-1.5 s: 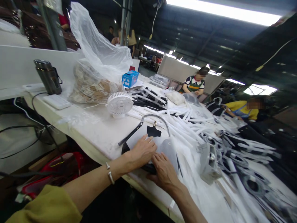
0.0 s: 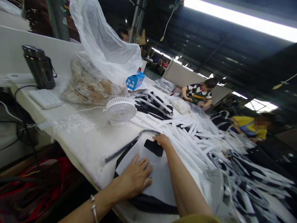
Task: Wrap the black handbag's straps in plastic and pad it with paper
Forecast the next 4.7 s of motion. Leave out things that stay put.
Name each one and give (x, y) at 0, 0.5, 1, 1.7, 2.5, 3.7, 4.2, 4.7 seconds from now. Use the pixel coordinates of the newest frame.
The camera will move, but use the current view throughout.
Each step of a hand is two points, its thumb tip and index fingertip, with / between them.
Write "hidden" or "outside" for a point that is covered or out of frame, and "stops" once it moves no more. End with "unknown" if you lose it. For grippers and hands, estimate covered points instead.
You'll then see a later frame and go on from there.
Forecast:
black handbag: (148, 177) (146, 173) (149, 175) (148, 175) (148, 174) (148, 185) (147, 192) (147, 194)
thin translucent wrapping sheet: (155, 173) (147, 172) (149, 173) (149, 170) (154, 169) (136, 154) (132, 165) (131, 168)
left hand: (152, 180)/(153, 168) (147, 164)/(148, 160) (151, 164)/(151, 153) (150, 154)/(148, 152) (153, 170)/(151, 162) (153, 185)/(145, 178) (147, 216)/(145, 193) (141, 204)/(145, 203)
right hand: (153, 133)/(156, 134) (152, 160)/(154, 157) (156, 159)/(155, 160) (158, 157)/(159, 161) (157, 142)/(155, 141) (156, 178)/(150, 175) (154, 190)/(150, 190) (151, 200)/(144, 201)

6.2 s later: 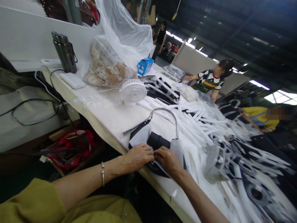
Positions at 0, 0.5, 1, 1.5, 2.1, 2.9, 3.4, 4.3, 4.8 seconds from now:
black handbag: (155, 152) (155, 152) (155, 152) (158, 151) (161, 149) (162, 150) (158, 144) (159, 147) (158, 147)
thin translucent wrapping sheet: (143, 136) (144, 136) (145, 135) (167, 148) (167, 146) (171, 145) (152, 133) stops
left hand: (149, 160)/(154, 161) (148, 160)/(152, 162) (152, 162)/(157, 159) (150, 157)/(162, 154) (146, 145)/(156, 140) (150, 151)/(160, 145) (165, 151)/(171, 149) (166, 159)/(172, 152) (167, 159)/(170, 151)
right hand: (157, 156)/(152, 156) (156, 154)/(155, 157) (165, 154)/(162, 152) (169, 171)/(170, 154) (177, 167)/(177, 154) (195, 179)/(207, 170) outside outside outside

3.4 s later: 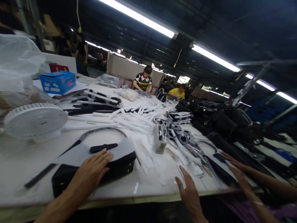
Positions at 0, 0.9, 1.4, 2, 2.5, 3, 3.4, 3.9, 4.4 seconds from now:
black handbag: (97, 162) (99, 163) (97, 165) (98, 164) (92, 167) stops
thin translucent wrapping sheet: (88, 155) (90, 157) (89, 157) (88, 158) (109, 146) stops
folded white padding paper: hidden hidden outside outside (140, 176) (102, 132) (99, 155) (101, 158) (102, 161)
left hand: (106, 164)/(113, 156) (110, 170)/(114, 159) (110, 170)/(112, 159) (109, 170)/(112, 160) (103, 176)/(111, 159) (76, 130)/(81, 127) (74, 152)/(81, 150) (73, 156)/(81, 154) (70, 161)/(76, 158)
right hand: (177, 177)/(180, 167) outside outside outside (160, 164)/(159, 161) (117, 126)/(120, 123) (117, 148)/(120, 149) (120, 149)/(120, 149) (121, 153)/(120, 153)

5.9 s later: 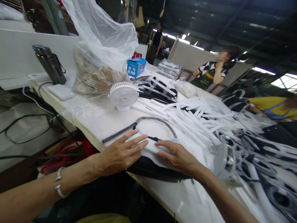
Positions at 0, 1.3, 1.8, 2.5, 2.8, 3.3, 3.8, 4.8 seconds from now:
black handbag: (152, 160) (150, 163) (150, 162) (152, 165) (152, 168) (152, 164) (153, 161) (149, 157)
folded white padding paper: (152, 151) (147, 152) (150, 158) (152, 158) (152, 162) (153, 157) (154, 157) (156, 157)
left hand: (140, 153)/(141, 153) (127, 160)/(133, 158) (143, 171)/(151, 157) (144, 172)/(153, 166) (145, 171)/(152, 164) (145, 167)/(153, 163) (146, 169)/(155, 163) unknown
right hand: (159, 153)/(155, 145) (157, 165)/(151, 153) (157, 168)/(150, 154) (159, 180)/(154, 165) (163, 179)/(152, 165) (173, 180)/(156, 165) (173, 178)/(160, 167) (186, 128)/(183, 126)

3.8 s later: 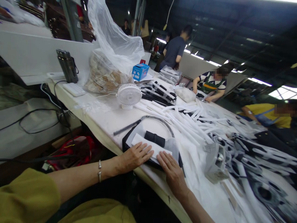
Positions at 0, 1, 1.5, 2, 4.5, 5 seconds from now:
black handbag: (151, 151) (148, 148) (147, 147) (150, 154) (146, 145) (148, 151)
white foam tube: hidden (178, 127) (170, 141) (154, 170) (121, 153) (120, 154)
right hand: (168, 167)/(157, 157) (181, 128)/(179, 127) unknown

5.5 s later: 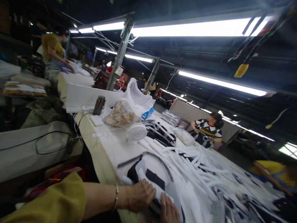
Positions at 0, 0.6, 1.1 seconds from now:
black handbag: (153, 189) (155, 183) (153, 182)
thin translucent wrapping sheet: (142, 166) (171, 183) (170, 182)
folded white padding paper: (156, 189) (159, 178) (159, 176)
white foam tube: (128, 181) (136, 165) (135, 166)
right hand: (155, 208)/(162, 192) (163, 196)/(163, 178) (165, 192)/(160, 176)

